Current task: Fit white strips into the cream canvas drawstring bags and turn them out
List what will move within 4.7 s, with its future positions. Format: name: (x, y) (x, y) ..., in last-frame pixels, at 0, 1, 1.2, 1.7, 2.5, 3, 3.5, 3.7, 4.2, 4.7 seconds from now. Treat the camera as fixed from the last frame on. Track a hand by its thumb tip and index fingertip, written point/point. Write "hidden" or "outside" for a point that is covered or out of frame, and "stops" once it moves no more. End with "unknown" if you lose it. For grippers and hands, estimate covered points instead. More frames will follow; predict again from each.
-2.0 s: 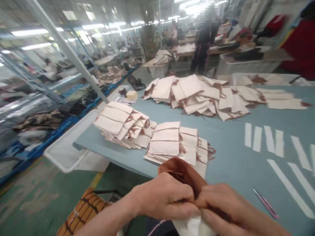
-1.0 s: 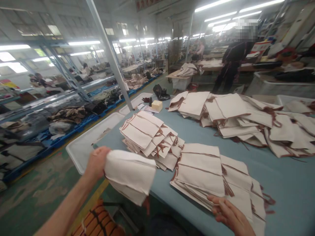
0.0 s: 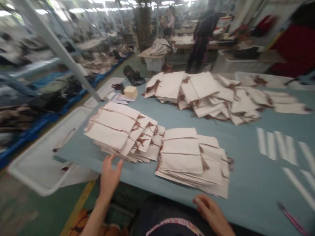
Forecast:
cream canvas bag with brown lining: (181, 151) (181, 145) (190, 146) (239, 189) outside outside outside outside outside outside
left hand: (123, 159)/(119, 155) (173, 143)/(171, 146) (187, 145)/(180, 151) (292, 175)/(261, 191) outside outside outside outside outside outside
right hand: (198, 196)/(197, 205) (205, 156)/(209, 163) (222, 159)/(220, 158) (306, 211)/(279, 202) unknown

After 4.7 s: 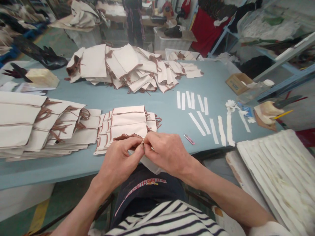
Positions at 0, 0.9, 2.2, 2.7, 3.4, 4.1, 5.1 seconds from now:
cream canvas bag with brown lining: (150, 163) (145, 179) (151, 168) (159, 155) (156, 144) (147, 141) (165, 144)
pink thread snips: (190, 139) (190, 139) (190, 139) (190, 137) (164, 133) (153, 132) (178, 97)
left hand: (142, 145)/(147, 151) (141, 159)/(137, 171) (148, 149)/(141, 160) (158, 139)/(150, 148) (148, 127)/(141, 136) (142, 127)/(139, 134) (167, 136)/(161, 142)
right hand: (147, 143)/(146, 146) (145, 161)/(147, 157) (147, 148)/(146, 150) (188, 135)/(191, 135) (164, 134)/(165, 140) (152, 132)/(155, 139) (174, 99)/(170, 105)

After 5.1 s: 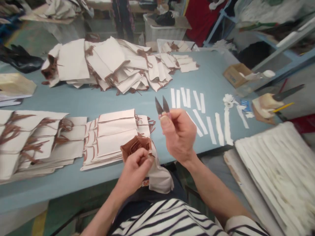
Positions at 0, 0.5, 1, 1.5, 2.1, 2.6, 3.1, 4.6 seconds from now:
cream canvas bag with brown lining: (154, 168) (150, 163) (141, 163) (138, 173) (142, 179) (133, 183) (126, 183) (106, 167)
pink thread snips: (164, 113) (178, 137) stops
left hand: (155, 157)/(149, 165) (142, 150)/(142, 160) (132, 153)/(135, 161) (124, 155)/(126, 166) (130, 160)/(132, 171) (120, 162)/(119, 174) (113, 155)/(116, 164) (101, 150)/(104, 156)
right hand: (160, 116)/(156, 120) (175, 134)/(177, 134) (130, 153)/(136, 151) (127, 152)/(131, 153) (126, 155)/(132, 155) (119, 154)/(117, 152) (121, 138)/(117, 134) (105, 165)/(114, 163)

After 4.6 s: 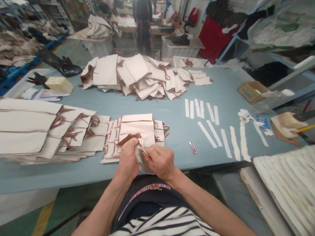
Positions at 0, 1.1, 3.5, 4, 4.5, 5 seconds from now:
cream canvas bag with brown lining: (140, 155) (141, 155) hidden hidden hidden (130, 164)
short white strip: (187, 108) (187, 108) (189, 102) (189, 93) (185, 91) (126, 123)
left hand: (138, 139)/(138, 145) (139, 146)/(138, 159) unknown
right hand: (142, 151)/(143, 154) (142, 159)/(147, 161) (186, 100)/(188, 99) (183, 94)/(184, 96) (180, 98)/(176, 106) (145, 130)/(140, 132)

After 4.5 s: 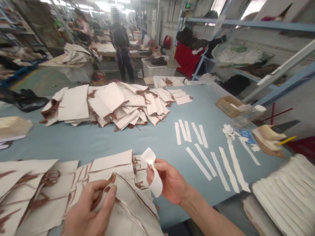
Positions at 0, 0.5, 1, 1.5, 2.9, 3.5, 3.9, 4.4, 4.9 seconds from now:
short white strip: (154, 173) outside outside outside outside outside outside (124, 222) (124, 224)
right hand: (152, 165)/(150, 172) outside outside outside outside outside outside (118, 225)/(125, 227) (117, 221)/(122, 225)

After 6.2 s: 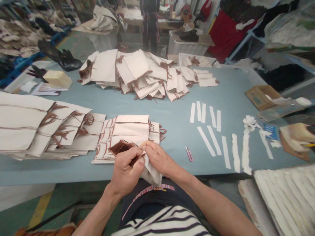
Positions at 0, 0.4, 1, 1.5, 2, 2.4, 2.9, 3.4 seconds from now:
cream canvas bag with brown lining: (147, 167) (158, 189) (170, 195) (167, 191) (166, 185) (165, 182) (152, 183) (161, 191)
short white strip: (147, 161) (158, 192) (162, 196) (158, 191) (161, 192) (160, 198) (157, 208) (157, 214)
left hand: (142, 156)/(144, 164) (150, 159)/(147, 172) (147, 168)/(154, 175) (142, 163)/(152, 162) (144, 164)/(158, 162) (146, 174)/(161, 172) (145, 168)/(139, 179) (156, 184)/(148, 183)
right hand: (143, 145)/(143, 154) (148, 156)/(146, 144) (150, 174)/(169, 166) (154, 163)/(158, 167) (156, 167)/(161, 167) (158, 169)/(157, 172) (161, 178)/(159, 184) (157, 179)/(157, 184)

